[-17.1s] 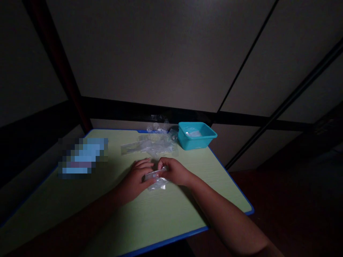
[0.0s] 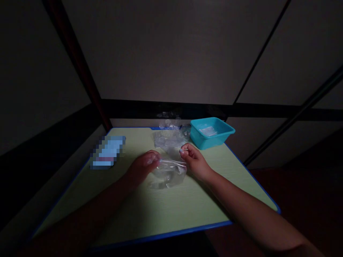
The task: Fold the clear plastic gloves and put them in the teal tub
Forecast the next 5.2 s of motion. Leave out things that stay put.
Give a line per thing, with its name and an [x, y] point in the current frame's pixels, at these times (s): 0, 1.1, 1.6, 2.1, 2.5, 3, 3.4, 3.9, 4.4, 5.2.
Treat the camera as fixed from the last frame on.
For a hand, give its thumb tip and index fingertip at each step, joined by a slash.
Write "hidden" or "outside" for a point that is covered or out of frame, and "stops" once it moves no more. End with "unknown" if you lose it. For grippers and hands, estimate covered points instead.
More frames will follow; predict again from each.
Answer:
clear plastic glove: [167, 172] [167, 170] [162, 164] [165, 160] [167, 163] [176, 144] [163, 167] [171, 178] [175, 195] [176, 195]
left hand: [162, 161]/[159, 164] [155, 156]/[148, 156] [150, 146]/[146, 150] [149, 147]/[149, 148] [152, 150]/[153, 150] [143, 142]/[145, 141] [144, 144]/[146, 142] [164, 184]/[167, 161] [168, 211]/[172, 171] [168, 211]/[176, 173]
right hand: [180, 151]/[182, 154] [178, 152]/[183, 155] [177, 156]/[182, 159] [183, 147]/[186, 149] [178, 154]/[182, 156] [182, 164]/[178, 164] [171, 208]/[168, 183] [179, 171]/[171, 162] [173, 176]/[163, 163] [175, 171]/[171, 158]

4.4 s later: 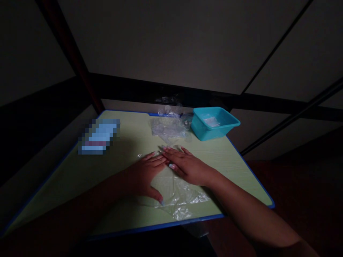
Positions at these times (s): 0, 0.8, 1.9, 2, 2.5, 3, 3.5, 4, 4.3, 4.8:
clear plastic glove: [171, 186] [173, 185] [175, 185] [175, 185] [174, 183] [171, 171] [167, 165] [169, 164] [169, 164] [169, 166]
left hand: [163, 201]/[169, 161] [164, 201]/[173, 163] [163, 200]/[176, 164] [164, 201]/[175, 165] [166, 199]/[173, 163] [164, 178]/[166, 154] [160, 167]/[159, 146] [160, 163]/[160, 145] [161, 163]/[162, 147] [163, 169]/[167, 155]
right hand: [171, 167]/[160, 153] [173, 162]/[169, 148] [173, 147]/[178, 141] [173, 146]/[177, 142] [176, 144]/[172, 143] [173, 156]/[170, 138] [178, 177]/[168, 157] [192, 195]/[188, 190] [189, 188]/[187, 191] [192, 196]/[186, 190]

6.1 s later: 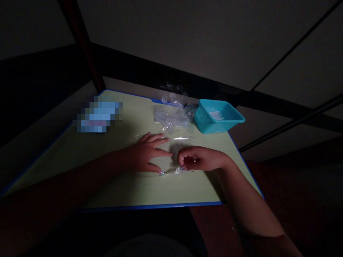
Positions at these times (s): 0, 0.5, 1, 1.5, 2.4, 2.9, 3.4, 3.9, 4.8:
left hand: [160, 173]/[172, 155] [160, 173]/[169, 154] [159, 168]/[169, 151] [159, 170]/[169, 150] [159, 170]/[168, 148] [159, 171]/[167, 149] [159, 171]/[169, 150] [161, 168]/[170, 147] [158, 178]/[167, 143]
right hand: [183, 171]/[184, 171] [178, 155]/[175, 158] [188, 189]/[183, 179] [186, 184]/[187, 182] [187, 185]/[186, 181] [180, 174]/[183, 173] [178, 152]/[180, 153] [178, 149]/[183, 142] [183, 150]/[180, 133]

